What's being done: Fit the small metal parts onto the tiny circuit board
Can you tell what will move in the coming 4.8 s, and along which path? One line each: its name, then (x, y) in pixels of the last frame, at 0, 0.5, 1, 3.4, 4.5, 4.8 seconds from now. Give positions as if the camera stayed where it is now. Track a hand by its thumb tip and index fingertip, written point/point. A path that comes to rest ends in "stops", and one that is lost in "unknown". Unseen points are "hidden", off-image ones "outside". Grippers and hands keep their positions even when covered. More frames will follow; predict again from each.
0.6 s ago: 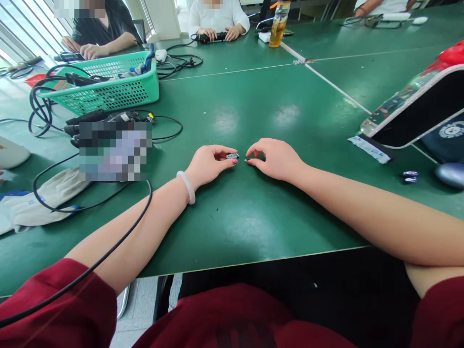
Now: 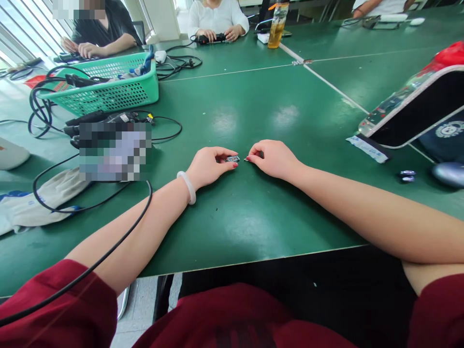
left hand: (237, 165)/(237, 157) (238, 166)/(238, 157) (241, 171)/(241, 161) (161, 146)/(163, 143) (241, 153)/(246, 150) (237, 156)/(242, 154)
right hand: (248, 157)/(251, 161) (249, 157)/(252, 160) (242, 160)/(242, 163) (245, 151)/(249, 157) (253, 162)/(246, 156) (252, 166)/(250, 166)

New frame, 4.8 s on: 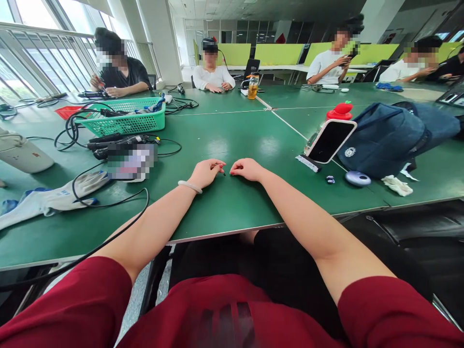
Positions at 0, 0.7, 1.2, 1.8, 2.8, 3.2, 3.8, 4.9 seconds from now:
left hand: (221, 166)/(225, 165) (222, 170)/(227, 162) (225, 172)/(228, 161) (221, 171)/(223, 166) (224, 174)/(223, 167) (223, 173)/(222, 167) (221, 175)/(222, 168) (226, 177)/(222, 171)
right hand: (232, 174)/(231, 174) (225, 166)/(226, 167) (224, 165)/(225, 168) (228, 175)/(230, 176) (230, 165)/(226, 168) (237, 176)/(235, 174) (226, 175)/(226, 179) (226, 168)/(226, 171)

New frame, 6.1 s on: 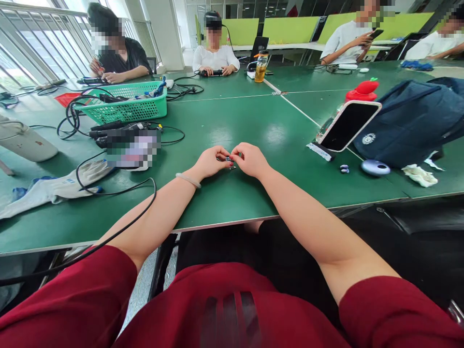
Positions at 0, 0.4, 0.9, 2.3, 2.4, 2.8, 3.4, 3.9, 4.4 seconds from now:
left hand: (232, 166)/(228, 159) (233, 166)/(228, 159) (225, 160)/(221, 154) (229, 155)/(221, 152) (229, 157)/(221, 153) (228, 159)/(223, 154) (228, 160)/(223, 155) (232, 164)/(227, 157) (230, 161)/(225, 154)
right hand: (232, 156)/(233, 160) (232, 157)/(235, 161) (231, 162)/(228, 161) (232, 169)/(232, 167) (231, 168)/(232, 169) (230, 164)/(230, 167) (236, 164)/(237, 166) (230, 156)/(230, 159) (231, 156)/(229, 153)

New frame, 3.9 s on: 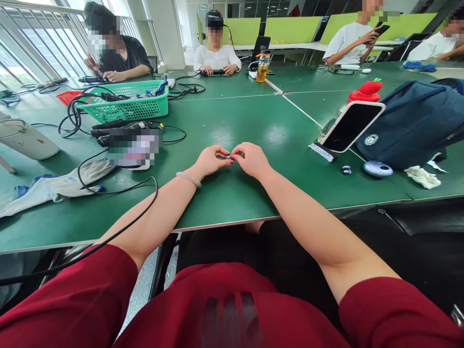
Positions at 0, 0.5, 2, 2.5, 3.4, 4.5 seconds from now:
left hand: (234, 164)/(228, 157) (232, 160)/(227, 153) (232, 157)/(234, 152) (202, 151)/(204, 146) (172, 143)/(173, 143) (221, 149)/(224, 150)

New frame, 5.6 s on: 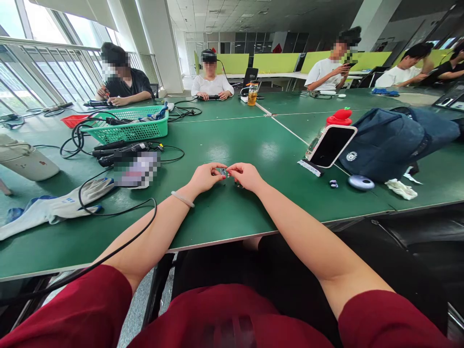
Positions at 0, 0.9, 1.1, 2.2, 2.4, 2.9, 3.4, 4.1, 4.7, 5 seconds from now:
right hand: (229, 172)/(226, 172) (228, 172)/(227, 173) (229, 172)/(226, 174) (228, 177)/(226, 179) (230, 177)/(229, 180) (229, 176)/(230, 179) (228, 174)/(229, 176) (226, 175)/(227, 179) (231, 172)/(231, 177) (239, 180)/(237, 178)

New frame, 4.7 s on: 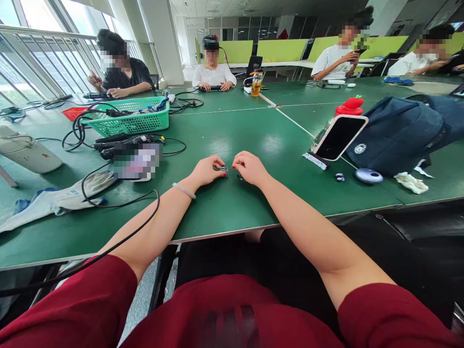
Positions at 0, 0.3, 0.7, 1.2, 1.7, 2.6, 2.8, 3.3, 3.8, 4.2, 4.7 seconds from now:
right hand: (234, 165)/(233, 170) (242, 172)/(240, 171) (235, 174)/(235, 176) (235, 163)/(230, 163) (230, 165)/(229, 165) (230, 175)/(230, 177) (227, 176)/(228, 177) (232, 166)/(229, 169) (230, 168)/(228, 171) (236, 174)/(236, 175) (238, 177)/(238, 178)

